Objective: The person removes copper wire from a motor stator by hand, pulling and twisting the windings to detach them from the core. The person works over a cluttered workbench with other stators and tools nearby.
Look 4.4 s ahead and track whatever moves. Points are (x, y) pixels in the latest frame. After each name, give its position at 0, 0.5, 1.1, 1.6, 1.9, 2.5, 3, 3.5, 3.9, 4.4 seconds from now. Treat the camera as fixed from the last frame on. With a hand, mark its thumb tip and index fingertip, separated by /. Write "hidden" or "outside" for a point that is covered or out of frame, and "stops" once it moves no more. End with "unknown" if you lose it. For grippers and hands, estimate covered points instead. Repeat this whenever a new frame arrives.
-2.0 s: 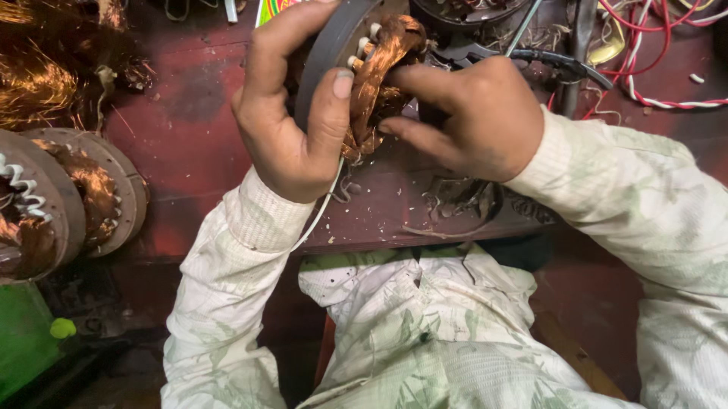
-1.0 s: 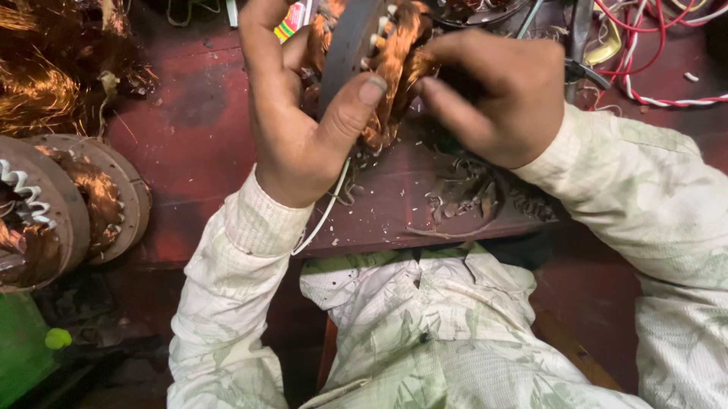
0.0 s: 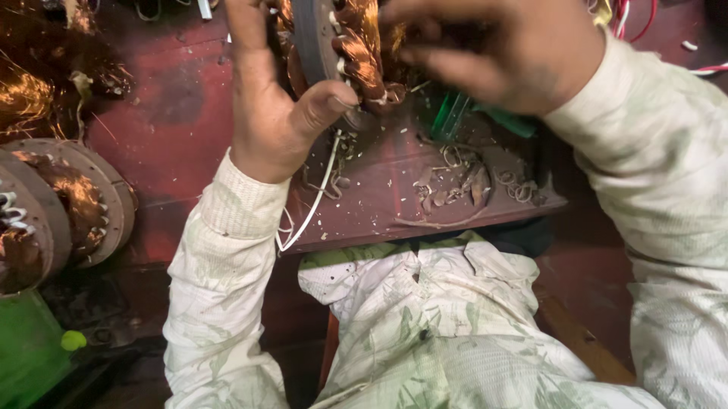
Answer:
thin grey stator with copper windings: (336, 43) (349, 51) (383, 47) (360, 35) (305, 41) (156, 59) (272, 24) (314, 17) (316, 28) (326, 24)
white sleeved lead wire: (318, 198) (311, 209) (312, 198) (371, 210) (364, 205) (425, 86) outside outside stops
left hand: (361, 104)/outside (372, 152)/outside (386, 121)/outside (355, 72)/(269, 29) (264, 49)/outside (114, 102)/outside (232, 59)/outside (294, 59)/outside (297, 66)/(198, 2) (309, 60)/outside
right hand: (410, 60)/(398, 25) (413, 85)/(405, 46) (433, 47)/(409, 18) unknown

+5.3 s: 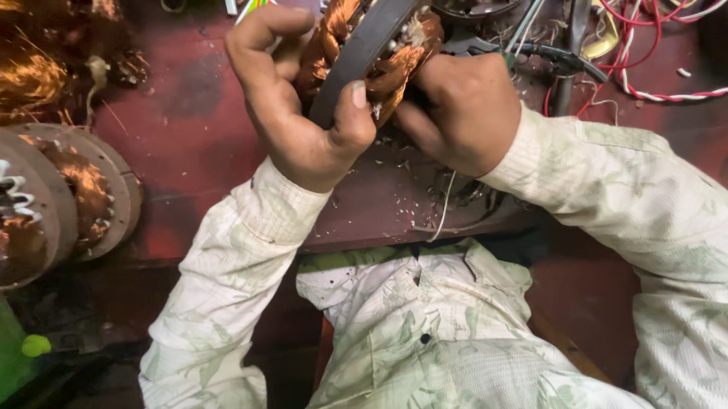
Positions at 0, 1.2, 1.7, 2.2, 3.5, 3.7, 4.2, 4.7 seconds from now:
thin grey stator with copper windings: (367, 57) (378, 48) (385, 81) (373, 86) (357, 104) (355, 99) (345, 102) (365, 119)
left hand: (365, 85)/(299, 29) (363, 109)/(297, 35) (330, 119)/(326, 110) (349, 123)/(340, 107) (377, 132)/(350, 110) (361, 121)/(331, 113) (354, 125)/(346, 110) (361, 136)/(333, 139)
right hand: (400, 109)/(396, 79) (397, 104)/(400, 79) (399, 136)/(396, 78) (434, 103)/(442, 92) (424, 115)/(398, 76) (413, 110)/(414, 91) (393, 123)/(394, 88) (421, 126)/(414, 103)

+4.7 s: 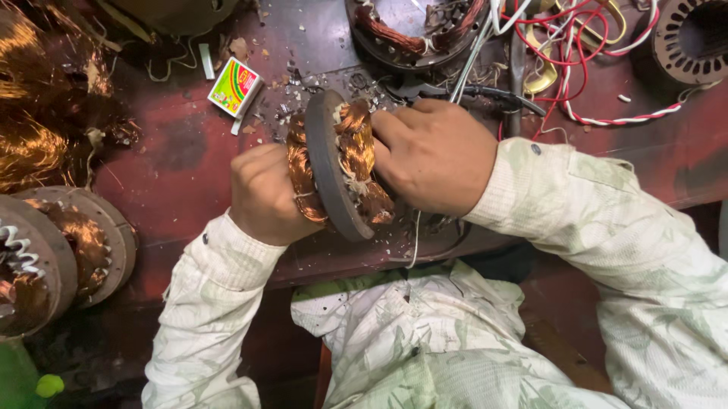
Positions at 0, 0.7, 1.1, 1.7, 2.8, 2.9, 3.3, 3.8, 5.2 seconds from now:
thin grey stator with copper windings: (337, 165) (351, 165) (353, 164) (342, 150) (336, 135) (340, 142) (335, 150) (319, 153) (311, 154)
left hand: (335, 180)/(308, 186) (344, 198)/(321, 189) (353, 202)/(321, 186) (344, 181)/(319, 172) (319, 169)/(289, 169) (316, 172)/(287, 172) (319, 180)/(296, 173) (334, 175)/(325, 153) (325, 177)/(319, 145)
right hand: (390, 167)/(381, 147) (400, 171)/(387, 145) (401, 178)/(413, 160) (397, 164)/(392, 143) (397, 148)/(387, 131) (400, 148)/(389, 131) (388, 165)/(368, 136) (369, 166)/(362, 139) (356, 244)/(387, 183)

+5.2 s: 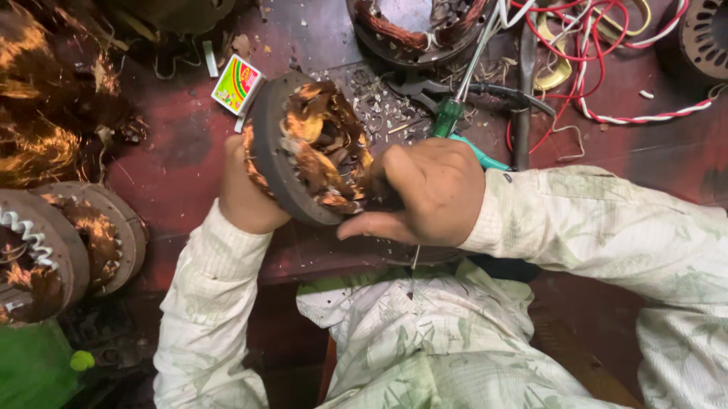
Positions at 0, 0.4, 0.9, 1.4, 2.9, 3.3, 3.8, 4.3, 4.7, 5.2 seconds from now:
thin grey stator with copper windings: (307, 148) (309, 148) (315, 153) (319, 136) (314, 102) (297, 127) (326, 90) (340, 99) (350, 105) (349, 106)
left hand: (324, 171)/(317, 138) (324, 171)/(324, 143) (324, 170)/(317, 151) (327, 171)/(308, 148) (301, 199)/(282, 159) (311, 212)/(307, 200) (309, 226)/(302, 207) (347, 224)/(327, 198) (345, 234)/(341, 201) (383, 183)/(364, 179)
right hand: (351, 239)/(381, 177) (361, 232)/(357, 171) (367, 230)/(378, 193) (364, 222)/(385, 180) (386, 140)/(373, 78) (351, 178)/(351, 108) (387, 121)/(391, 76) (406, 137)/(386, 75) (416, 134)/(396, 76) (419, 137)/(398, 76)

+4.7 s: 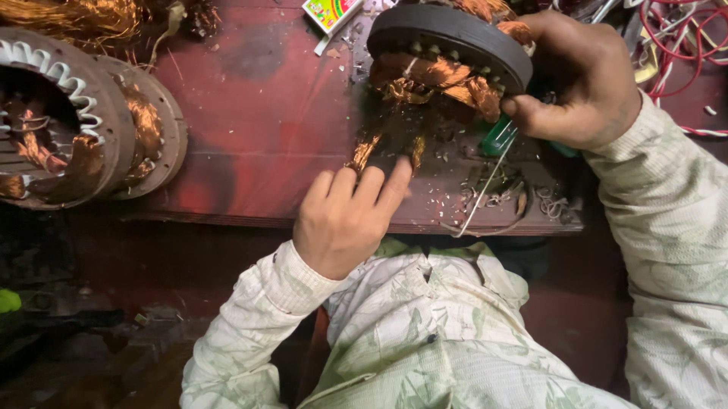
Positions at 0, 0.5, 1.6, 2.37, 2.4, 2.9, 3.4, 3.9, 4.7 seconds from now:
thin grey stator with copper windings: (450, 55) (453, 54) (457, 60) (457, 51) (457, 49) (451, 43) (461, 52) (436, 48) (434, 53)
left hand: (396, 192)/(406, 154) (464, 143)/(447, 133) (439, 123)/(413, 127) (460, 84)/outside (462, 87)/outside (464, 77)/outside (461, 102)/outside (442, 55)/(419, 20) (444, 64)/(404, 33)
right hand: (506, 103)/(502, 39) (514, 104)/(508, 39) (518, 105)/(513, 39) (541, 53)/(545, 20) (544, 52)/(550, 23) (478, 104)/(497, 73) (492, 109)/(482, 89) (499, 87)/(496, 70) (528, 116)/(538, 81)

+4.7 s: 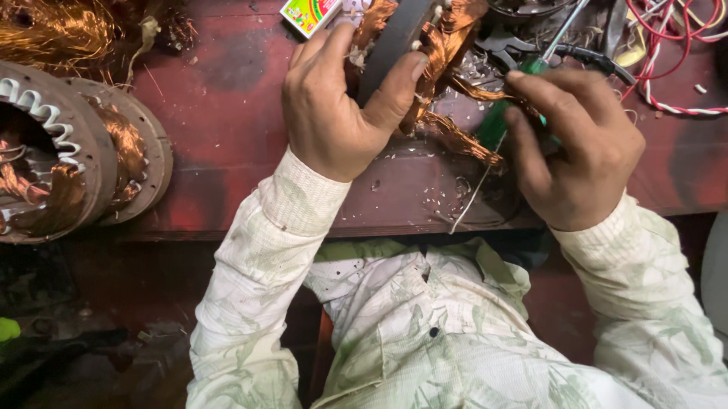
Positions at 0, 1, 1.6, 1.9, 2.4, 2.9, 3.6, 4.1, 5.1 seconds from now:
thin grey stator with copper windings: (409, 51) (396, 44) (419, 52) (420, 50) (419, 42) (415, 45) (412, 48) (415, 30) (424, 63)
left hand: (420, 62)/(377, 32) (397, 54)/(376, 20) (418, 84)/(381, 59) (429, 82)/(389, 44) (430, 70)/(385, 51) (425, 75)/(384, 47) (424, 76)/(378, 50) (426, 59)/(383, 30) (388, 53)/outside
right hand: (509, 110)/(516, 74) (496, 131)/(554, 41) (499, 147)/(536, 91) (438, 122)/(454, 89) (462, 102)/(470, 83) (432, 101)/(450, 70) (420, 103)/(434, 74) (427, 93)/(440, 53) (465, 103)/(466, 86)

